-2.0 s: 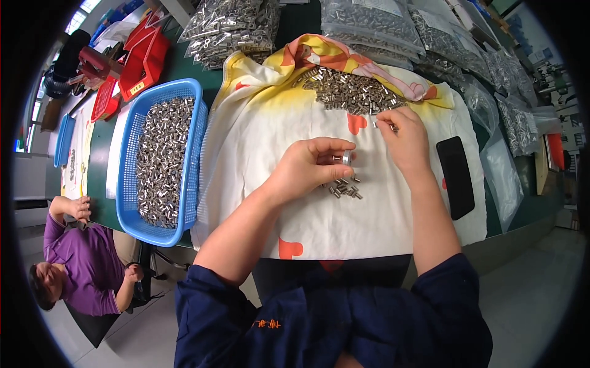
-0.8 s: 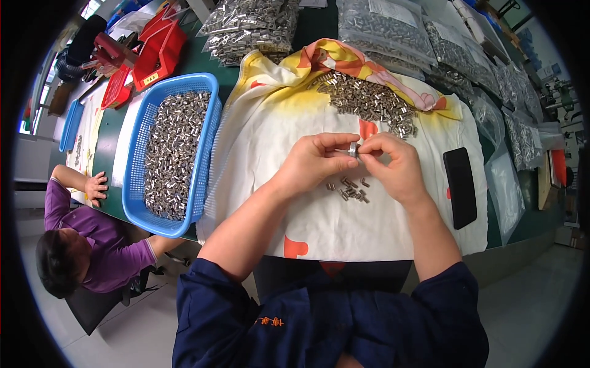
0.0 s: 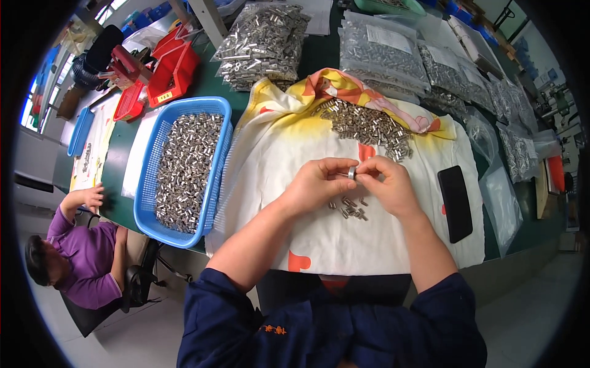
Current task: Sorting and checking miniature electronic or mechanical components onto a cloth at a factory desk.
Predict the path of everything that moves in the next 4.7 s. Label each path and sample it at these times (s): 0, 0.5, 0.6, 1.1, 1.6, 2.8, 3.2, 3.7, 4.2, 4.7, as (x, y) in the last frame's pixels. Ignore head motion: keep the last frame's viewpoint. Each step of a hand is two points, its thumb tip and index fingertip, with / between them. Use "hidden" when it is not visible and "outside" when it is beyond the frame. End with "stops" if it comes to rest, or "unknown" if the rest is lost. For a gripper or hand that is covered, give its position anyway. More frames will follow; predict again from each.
round silver ring gauge: (351, 172) (361, 196) (364, 203) (364, 206) (362, 189) (359, 166) (367, 163) (349, 163) (353, 165) (357, 174)
small metal pin: hidden hidden (387, 147) hidden hidden hidden hidden (357, 163) (357, 166) hidden
left hand: (353, 184)/(355, 165) (359, 209)/(367, 190) (362, 216)/(371, 196) (360, 219)/(370, 201) (358, 201)/(368, 181) (359, 180)/(366, 159) (366, 179)/(371, 156) (352, 175)/(355, 153) (353, 178)/(354, 158) (358, 185)/(361, 167)
right hand: (360, 177)/(358, 170) (395, 159)/(397, 148) (388, 155)/(390, 144) (371, 163)/(372, 158) (375, 168)/(373, 162) (371, 156)/(367, 152) (382, 152)/(378, 148) (361, 167)/(359, 161) (365, 169)/(362, 165) (381, 156)/(379, 148)

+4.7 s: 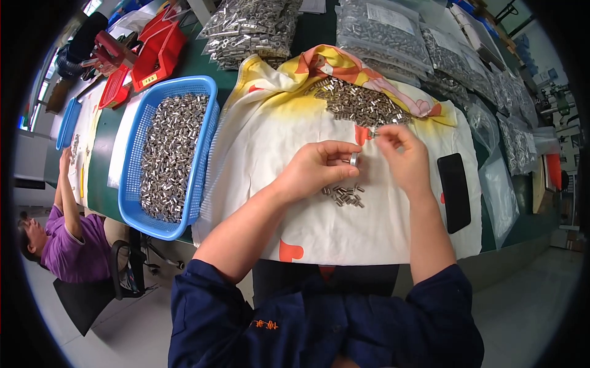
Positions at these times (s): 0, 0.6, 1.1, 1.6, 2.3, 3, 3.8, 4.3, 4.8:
round silver ring gauge: (354, 159) (358, 171) (351, 154) (346, 148) (350, 155) (355, 163) (352, 156) (361, 179) (351, 155)
small metal pin: hidden hidden hidden hidden hidden (368, 142) (356, 157) hidden hidden
small metal pin: hidden hidden hidden hidden hidden hidden hidden (375, 131) (366, 141)
left hand: (355, 170)/(358, 152) (356, 185)/(364, 164) (351, 167)/(355, 146) (347, 158)/(349, 137) (351, 165)/(353, 146) (353, 177)/(360, 156) (352, 169)/(355, 147) (358, 195)/(365, 173) (352, 170)/(356, 147)
right hand: (380, 141)/(378, 132) (370, 144)/(371, 137) (373, 152)/(372, 146) (364, 154)/(360, 147) (365, 160)/(363, 155) (375, 144)/(373, 139) (365, 162)/(365, 156) (383, 133)/(381, 128) (373, 143)/(374, 140)

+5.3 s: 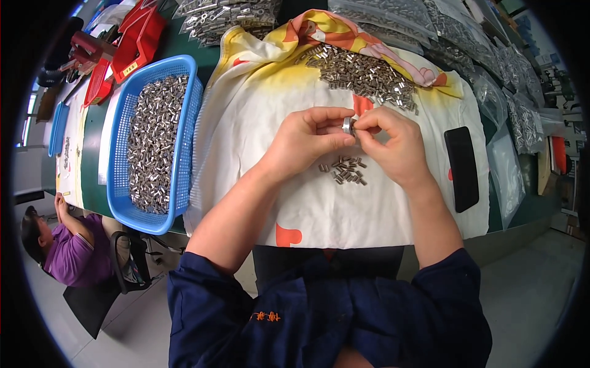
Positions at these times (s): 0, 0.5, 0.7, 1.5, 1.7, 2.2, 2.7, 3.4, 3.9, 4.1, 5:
round silver ring gauge: (348, 125) (352, 132) (352, 140) (359, 149) (358, 149) (351, 142) (360, 134) (363, 126) (363, 128) (357, 121) (349, 130)
left hand: (348, 139)/(350, 116) (352, 145)/(353, 123) (353, 154)/(356, 131) (358, 166)/(364, 143) (356, 164)/(362, 142) (350, 156)/(361, 135) (358, 148)/(369, 128) (366, 145)/(370, 124) (364, 146)/(369, 124) (362, 138)/(361, 114) (350, 144)/(350, 121)
right hand: (362, 130)/(362, 126) (361, 135)/(360, 127) (373, 122)/(368, 108) (391, 87)/(389, 79) (372, 115)/(368, 110) (357, 121)/(356, 115) (364, 116)/(360, 111) (372, 114)/(368, 108) (373, 113)/(369, 110) (378, 121)/(376, 115) (362, 136)/(361, 131)

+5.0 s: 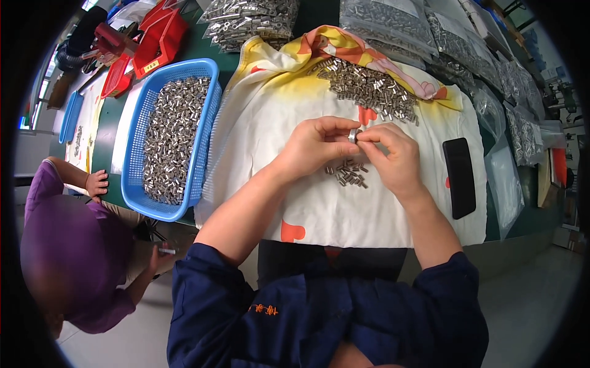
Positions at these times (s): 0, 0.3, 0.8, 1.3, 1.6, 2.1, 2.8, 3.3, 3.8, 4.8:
round silver ring gauge: (354, 136) (354, 141) (353, 143) (351, 134) (351, 136) (350, 138) (359, 152) (351, 131) (351, 135) (356, 143)
left hand: (354, 149)/(356, 128) (355, 152)/(356, 133) (353, 157)/(358, 135) (350, 147)/(352, 124) (351, 148)/(354, 126) (351, 149)/(353, 129) (357, 166)/(363, 143) (351, 143)/(353, 123) (353, 146)/(354, 127) (357, 155)/(361, 135)
right hand: (365, 142)/(365, 137) (367, 142)/(363, 129) (383, 120)/(383, 116) (370, 137)/(368, 132) (366, 142)/(365, 135) (365, 144)/(368, 139) (376, 115)/(376, 112) (365, 140)/(363, 133) (366, 140)/(367, 134) (373, 119)/(374, 119)

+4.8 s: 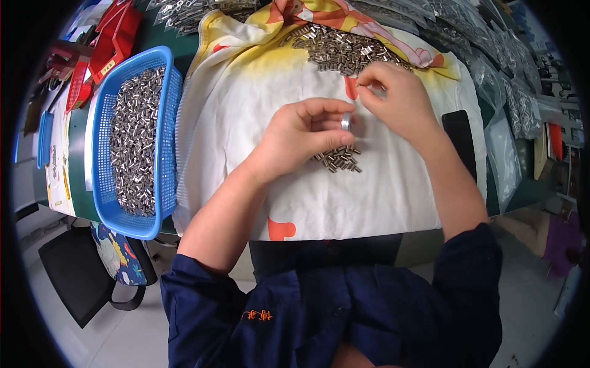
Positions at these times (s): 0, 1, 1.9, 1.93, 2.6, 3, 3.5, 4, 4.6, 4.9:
round silver ring gauge: (346, 122) (346, 126) (341, 113) (341, 113) (346, 123) (343, 119) (340, 111) stops
left hand: (348, 137)/(351, 111) (347, 141)/(347, 115) (342, 128)/(343, 101) (342, 128)/(342, 102) (349, 140)/(350, 112) (347, 135)/(348, 110) (341, 125)/(343, 100) stops
right hand: (364, 92)/(364, 92) (365, 118)/(363, 106) (355, 117)/(355, 112) (355, 117)/(355, 110) (384, 85)/(383, 78) (378, 88)/(381, 85) (361, 116)/(361, 109) (357, 118)/(359, 115) stops

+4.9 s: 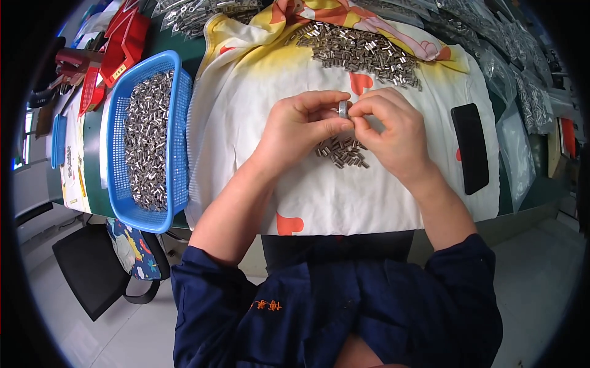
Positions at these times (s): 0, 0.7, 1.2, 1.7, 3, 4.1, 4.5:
round silver ring gauge: (344, 109) (341, 107) (345, 109) (345, 110) (342, 103) (349, 119) (368, 158)
small metal pin: hidden hidden hidden hidden (360, 100) (341, 120) hidden
left hand: (345, 122)/(343, 98) (345, 120)/(344, 96) (348, 125)/(347, 99) (348, 125)/(345, 98) (343, 117)/(342, 90) (353, 135)/(354, 110) (364, 171)/(371, 146)
right hand: (360, 114)/(363, 112) (355, 113)/(356, 104) (360, 115)/(360, 108) (360, 117)/(364, 114) (366, 103)/(361, 95) (369, 113)/(367, 103) (327, 54)/(314, 39)

